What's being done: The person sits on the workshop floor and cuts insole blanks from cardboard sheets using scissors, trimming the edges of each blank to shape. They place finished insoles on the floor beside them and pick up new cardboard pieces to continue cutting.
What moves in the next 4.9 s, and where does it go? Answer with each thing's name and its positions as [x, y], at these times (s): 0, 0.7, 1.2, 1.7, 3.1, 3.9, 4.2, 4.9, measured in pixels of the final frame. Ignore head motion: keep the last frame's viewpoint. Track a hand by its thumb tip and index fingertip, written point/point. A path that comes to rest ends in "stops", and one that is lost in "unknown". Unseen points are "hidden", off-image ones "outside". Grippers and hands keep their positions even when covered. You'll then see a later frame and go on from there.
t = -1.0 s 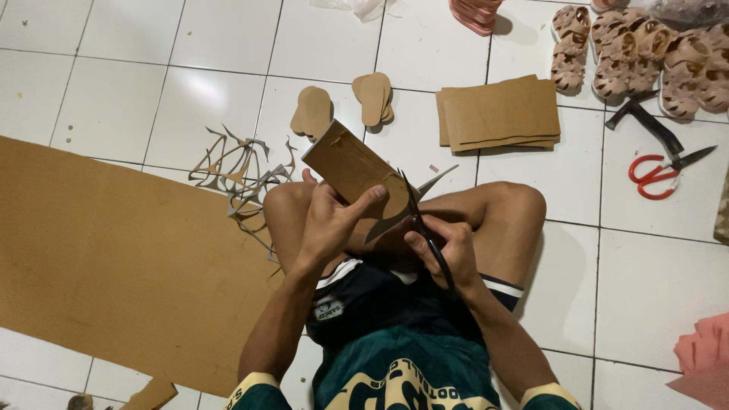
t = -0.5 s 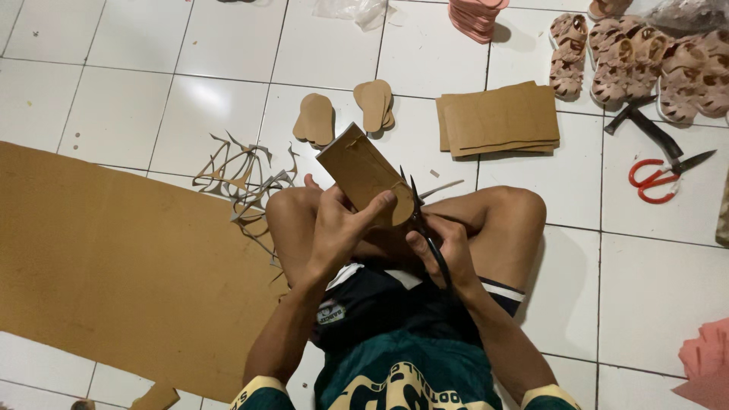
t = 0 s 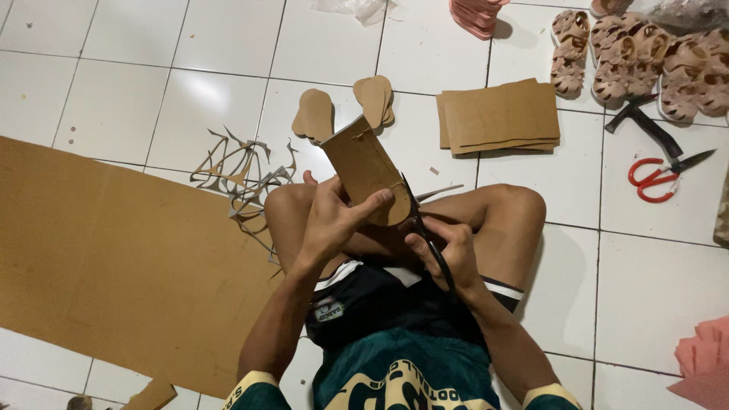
brown cardboard insole blank: [367, 172] [375, 178] [379, 178] [388, 187] [396, 197] [404, 212] [404, 213] [412, 234]
black scissors: [423, 229] [425, 231] [425, 231] [427, 233] [432, 234] [438, 248] [438, 252] [436, 228]
left hand: [387, 194]/[382, 187] [394, 203]/[390, 190] [391, 196]/[385, 182] [391, 199]/[392, 178] [394, 198]/[393, 180] [397, 195]/[393, 175] [398, 197]/[397, 175] [408, 212]/[409, 189]
right hand: [404, 237]/[409, 234] [408, 239]/[410, 232] [408, 240]/[411, 236] [410, 238]/[409, 228] [419, 237]/[412, 220] [414, 229]/[408, 215] [409, 236]/[410, 223] [415, 231]/[415, 217]

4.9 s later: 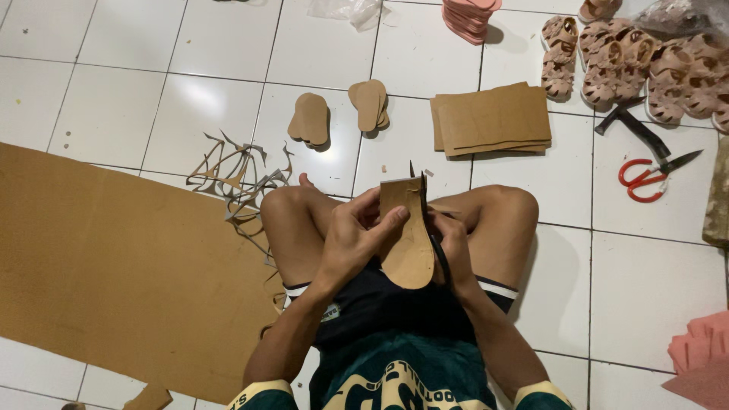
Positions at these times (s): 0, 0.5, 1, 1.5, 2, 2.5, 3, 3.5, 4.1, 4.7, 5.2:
brown cardboard insole blank: [407, 233] [405, 240] [391, 240] [381, 204] [357, 197] [356, 202] [355, 201] [358, 198] [350, 190] [353, 191] [350, 184]
black scissors: [431, 228] [431, 228] [429, 229] [433, 216] [408, 209] [412, 209] [415, 212] [416, 210] [415, 216] stops
left hand: [403, 212]/[404, 190] [405, 218]/[408, 201] [400, 217]/[404, 195] [374, 180]/[373, 149] [378, 184]/[357, 158] [381, 192]/[365, 162] [381, 193]/[370, 160] [380, 194]/[376, 169] [372, 190]/[374, 167] [382, 193]/[383, 192] [380, 192]/[377, 187]
right hand: [410, 231]/[410, 217] [415, 230]/[412, 219] [416, 236]/[419, 236] [415, 216]/[413, 211] [391, 211]/[394, 204] [395, 210]/[396, 210] [398, 217]/[398, 214] [398, 211]/[399, 206] [398, 218]/[396, 216] [399, 217]/[398, 215] [398, 222]/[397, 223]

